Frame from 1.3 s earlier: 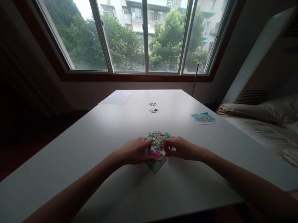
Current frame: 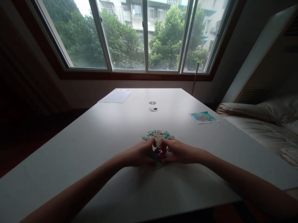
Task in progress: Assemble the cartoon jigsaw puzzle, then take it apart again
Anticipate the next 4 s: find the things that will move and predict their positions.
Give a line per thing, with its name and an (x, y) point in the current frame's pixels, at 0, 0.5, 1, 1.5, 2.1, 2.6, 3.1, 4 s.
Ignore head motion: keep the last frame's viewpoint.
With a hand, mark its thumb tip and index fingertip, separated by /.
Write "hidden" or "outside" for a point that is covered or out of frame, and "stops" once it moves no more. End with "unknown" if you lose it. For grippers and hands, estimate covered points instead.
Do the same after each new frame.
jigsaw puzzle pieces: (158, 151) (159, 147) (161, 145) (161, 143) (160, 144) (163, 144) (162, 145) (159, 144)
left hand: (155, 164)/(155, 152) (160, 155)/(161, 152) (162, 147)/(162, 144) (163, 143)/(162, 142) (162, 140)/(162, 138) (162, 140)/(161, 140) (161, 143)/(159, 140) (157, 141)/(158, 137)
right hand: (165, 164)/(164, 153) (164, 152)/(162, 149) (165, 142)/(162, 140) (163, 144)/(164, 145) (163, 136)/(161, 139) (165, 133)/(162, 134) (163, 138)/(162, 137) (166, 161)/(161, 159)

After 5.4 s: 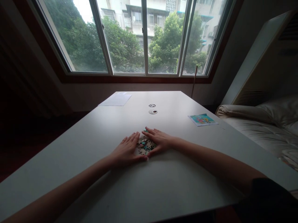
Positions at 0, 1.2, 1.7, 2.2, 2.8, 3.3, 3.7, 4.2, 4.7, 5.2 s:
jigsaw puzzle pieces: (145, 145) (111, 144) (102, 138) (97, 142) stops
cartoon picture card: (203, 120) (203, 120) (203, 120) (192, 116) (142, 120) (114, 118) (90, 116) (106, 120) stops
left hand: (146, 157)/(141, 134) (115, 151)/(107, 138) (102, 144)/(99, 131) (106, 141)/(108, 130) (126, 125)/(128, 120) unknown
right hand: (150, 158)/(142, 132) (108, 151)/(114, 139) (130, 130)/(133, 120) (177, 120)/(185, 116) (120, 140)/(125, 125) (119, 136)/(119, 127) (150, 131)/(148, 128) (168, 143)/(165, 127) (174, 146)/(173, 130) unknown

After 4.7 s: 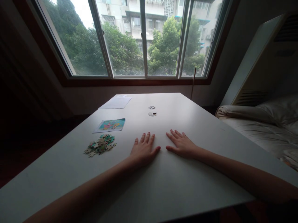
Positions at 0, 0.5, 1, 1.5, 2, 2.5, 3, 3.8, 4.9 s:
jigsaw puzzle pieces: (101, 145) (101, 145) (101, 145) (101, 145) (101, 145) (101, 145) (99, 143) (114, 143) (145, 145)

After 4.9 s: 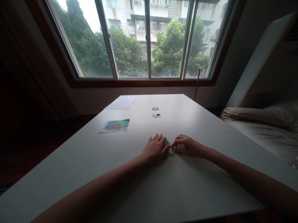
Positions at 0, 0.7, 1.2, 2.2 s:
jigsaw puzzle pieces: (164, 149) (172, 152) (172, 153) (164, 152)
cartoon picture card: (115, 126) (115, 126) (122, 127) (147, 129)
left hand: (170, 146)/(168, 139) (139, 135)/(134, 128) (133, 136)/(129, 135) (147, 141)/(146, 134)
right hand: (175, 151)/(173, 149) (180, 160)/(171, 142) (178, 163)/(168, 146) (169, 141)/(164, 136)

